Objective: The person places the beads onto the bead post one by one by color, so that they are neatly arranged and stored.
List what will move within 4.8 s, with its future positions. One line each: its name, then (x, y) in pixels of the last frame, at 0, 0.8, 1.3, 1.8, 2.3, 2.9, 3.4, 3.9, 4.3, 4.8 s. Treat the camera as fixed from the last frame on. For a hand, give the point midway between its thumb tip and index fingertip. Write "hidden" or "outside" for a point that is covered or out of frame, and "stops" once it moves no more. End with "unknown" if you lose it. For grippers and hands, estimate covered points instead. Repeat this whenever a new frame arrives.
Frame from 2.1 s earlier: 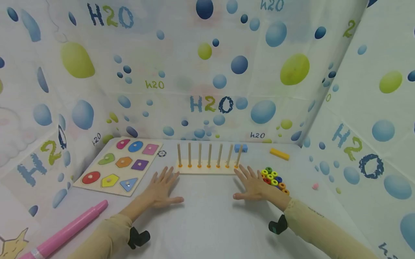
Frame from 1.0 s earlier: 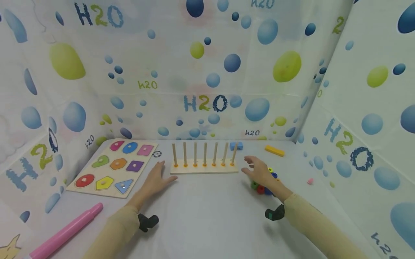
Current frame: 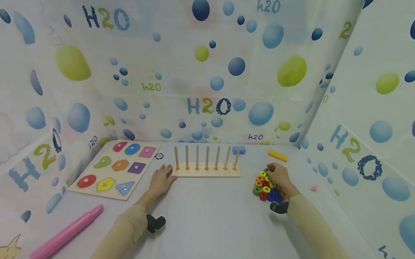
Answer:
green bead: (267, 170) (238, 141) (190, 140) (176, 145) (178, 166) stops
green bead: (257, 191) (257, 191) (257, 191) (257, 191) (257, 191) (257, 191) (257, 191) (257, 191) (255, 190) (250, 177)
right hand: (262, 169) (234, 139) (186, 137) (170, 142) (171, 142) (210, 142) (243, 164) (253, 186) (250, 188) (245, 174)

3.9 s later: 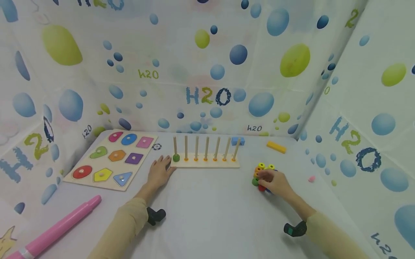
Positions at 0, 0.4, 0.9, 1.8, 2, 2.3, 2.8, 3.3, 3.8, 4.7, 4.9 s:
green bead: (255, 181) (254, 182) (250, 169) (181, 135) (172, 136) (171, 136) (178, 152) stops
right hand: (252, 178) (249, 180) (244, 166) (179, 132) (170, 133) (168, 134) (168, 134) (191, 129) (241, 139) (251, 173) (249, 174)

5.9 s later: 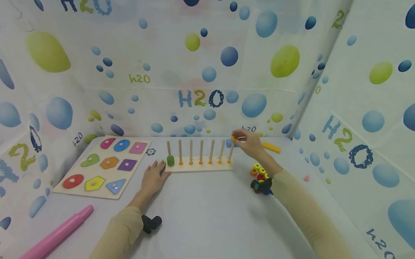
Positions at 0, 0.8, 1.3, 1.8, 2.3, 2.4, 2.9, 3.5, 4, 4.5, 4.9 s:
orange bead: (233, 139) (180, 137) (181, 162) stops
orange bead: (254, 172) (254, 172) (254, 172) (254, 172) (254, 172) (254, 172) (254, 172) (251, 171) (246, 143) (211, 134) (186, 137)
right hand: (227, 138) (173, 136) (174, 137) (207, 129) (244, 147) (248, 155) (250, 168) (246, 167) (241, 141) (205, 131) (180, 135)

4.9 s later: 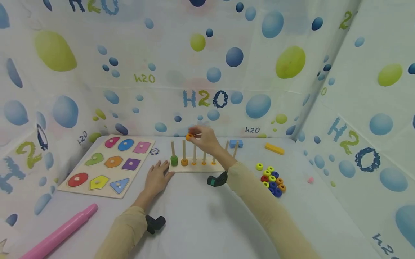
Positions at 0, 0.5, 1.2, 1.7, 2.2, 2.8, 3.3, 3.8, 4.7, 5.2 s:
orange bead: (190, 137) (184, 140) (184, 158) stops
orange bead: (282, 189) (282, 189) (282, 189) (282, 189) (282, 189) (286, 183) (266, 154) (226, 137) (183, 139) (184, 154)
right hand: (184, 135) (179, 137) (216, 133) (261, 157) (279, 180) (280, 180) (260, 152) (221, 134) (178, 136) (192, 132)

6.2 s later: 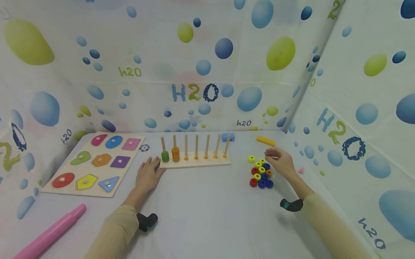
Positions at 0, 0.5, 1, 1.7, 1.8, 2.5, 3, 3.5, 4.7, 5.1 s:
orange bead: (268, 173) (269, 173) (269, 163) (222, 129) (214, 128) (174, 135) (174, 135) (175, 146) stops
right hand: (260, 153) (264, 170) (264, 159) (217, 126) (208, 125) (168, 132) (168, 132) (176, 128) (261, 155) (262, 163)

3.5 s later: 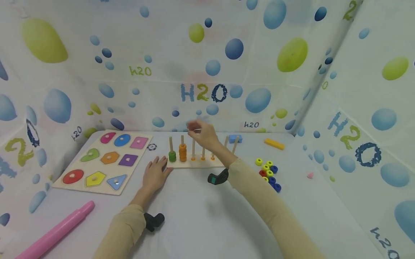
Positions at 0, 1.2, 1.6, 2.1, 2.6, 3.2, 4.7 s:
blue bead: (274, 169) (274, 169) (274, 168) (274, 158) (238, 133) (197, 134) (193, 158)
right hand: (184, 128) (269, 158) (270, 166) (270, 155) (234, 131) (193, 131) (250, 137)

